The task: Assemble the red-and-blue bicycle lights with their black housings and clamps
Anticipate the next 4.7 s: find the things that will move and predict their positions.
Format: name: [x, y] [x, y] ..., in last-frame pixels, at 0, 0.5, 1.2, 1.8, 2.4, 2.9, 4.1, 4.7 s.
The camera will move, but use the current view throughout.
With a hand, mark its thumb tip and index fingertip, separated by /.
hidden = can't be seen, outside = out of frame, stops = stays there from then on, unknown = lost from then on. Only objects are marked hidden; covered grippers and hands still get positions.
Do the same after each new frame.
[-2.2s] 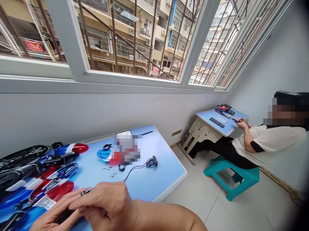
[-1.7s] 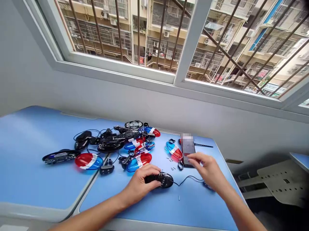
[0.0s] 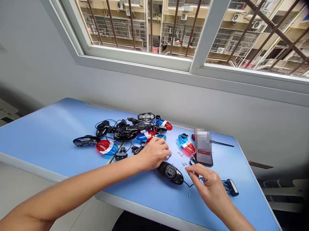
small black clamp: [172, 157] [173, 147] [170, 165] [171, 170] [170, 166] [170, 165] [171, 167] [172, 168]
screwdriver with clear and red handle: hidden hidden hidden hidden hidden hidden [216, 192] [202, 186]
small silver screw: [185, 169] [191, 174] [179, 172] [175, 172] [173, 167] hidden hidden hidden
left hand: [167, 155]/[170, 155] [173, 151]/[177, 147] [169, 167]/[175, 163] [168, 170]/[174, 167] stops
right hand: [191, 171]/[184, 172] [195, 176]/[188, 177] [186, 178]/[179, 174] [181, 178]/[175, 175] [177, 172]/[171, 168] [176, 171]/[169, 167] [233, 188]/[226, 168] [215, 182]/[206, 186]

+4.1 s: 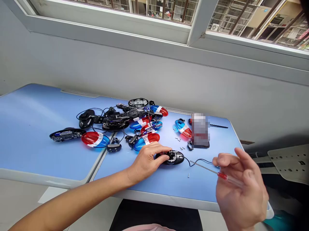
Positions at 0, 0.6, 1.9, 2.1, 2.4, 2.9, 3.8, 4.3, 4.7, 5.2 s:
screwdriver with clear and red handle: [220, 174] [206, 170] [192, 174] [193, 174] [193, 172] [192, 172] [192, 159] [189, 155] [189, 154] [187, 153]
right hand: [237, 169]/[231, 151] [222, 166]/[210, 170] [193, 180]/[190, 179] [194, 179]/[191, 178] [195, 176]/[192, 175] [194, 176]/[191, 176] [188, 158]/[192, 160] [186, 153]/[188, 157] [191, 152]/[186, 156] [189, 154]/[195, 155]

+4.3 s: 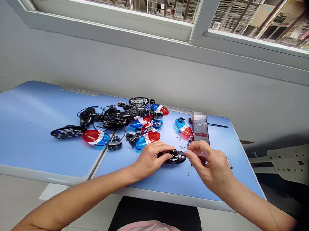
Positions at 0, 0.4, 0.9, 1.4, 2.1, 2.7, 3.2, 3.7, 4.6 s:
left hand: [171, 154]/[177, 151] [171, 154]/[176, 150] [171, 154]/[176, 150] [171, 154]/[176, 150] [172, 154]/[176, 150] [173, 163]/[178, 155] [173, 163]/[178, 157] [173, 161]/[179, 157] [174, 160]/[177, 156]
right hand: [188, 151]/[189, 155] [192, 151]/[187, 154] [190, 152]/[196, 154] [199, 152]/[199, 158] [194, 151]/[198, 155] [203, 151]/[196, 159] [211, 152]/[202, 160] [197, 153]/[190, 159] [189, 140]/[205, 151]

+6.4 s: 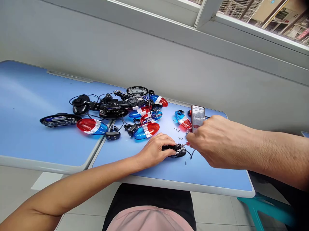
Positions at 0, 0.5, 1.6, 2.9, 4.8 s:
bicycle light with black housing and wired switch: [174, 151] [174, 152] [174, 153] [177, 157] outside
small black clamp: [178, 147] [180, 148] [179, 150] [178, 157] outside
screwdriver with clear and red handle: [189, 144] [194, 144] [191, 147] [271, 162] hidden
left hand: [175, 151]/[179, 148] [175, 153]/[179, 150] [175, 154]/[180, 151] [175, 166]/[179, 144] outside
right hand: [204, 143]/[204, 147] [201, 142]/[201, 148] [200, 143]/[202, 149] [270, 164]/[256, 165] unknown

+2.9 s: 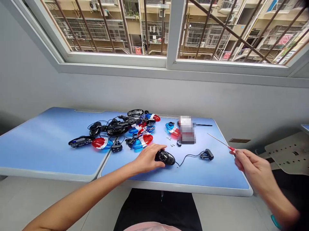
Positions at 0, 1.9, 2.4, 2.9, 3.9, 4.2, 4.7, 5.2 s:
bicycle light with black housing and wired switch: [165, 157] [24, 125] [41, 132] stops
small black clamp: [163, 156] [16, 121] [33, 129] [29, 129] stops
screwdriver with clear and red handle: [229, 147] hidden hidden [202, 153] hidden hidden [184, 141] [184, 141]
left hand: [164, 166]/[167, 148] [38, 124]/[24, 125] [52, 132]/[40, 131] [93, 139]/[95, 132] [139, 135]/[142, 136] [134, 131]/[138, 131] [122, 138]/[127, 137] [125, 133]/[127, 136]

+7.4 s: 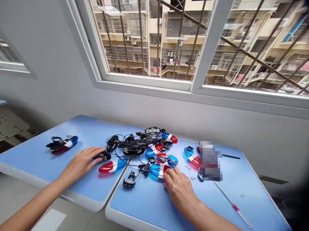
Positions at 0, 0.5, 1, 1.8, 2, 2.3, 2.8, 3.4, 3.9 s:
black oval housing with LED board: [100, 156] [103, 153] [111, 149] [108, 154] stops
black oval housing with wired switch: [153, 131] [153, 131] [153, 131] [154, 129] [153, 125] [159, 122] [177, 88] [205, 133] [207, 200]
left hand: [104, 157]/[107, 150] [105, 151]/[109, 149] [111, 145]/[115, 141] [155, 132]/[158, 128] [154, 126]/[158, 122] [159, 125]/[162, 114] [178, 99]/[184, 80] [217, 150]/[210, 125] outside/[218, 201]
right hand: [169, 181]/[167, 179] [177, 162]/[174, 162] [174, 144]/[169, 141] [183, 148]/[179, 145] [190, 152]/[186, 149] [202, 165]/[196, 161] [214, 189]/[207, 177] [180, 173]/[172, 168] outside

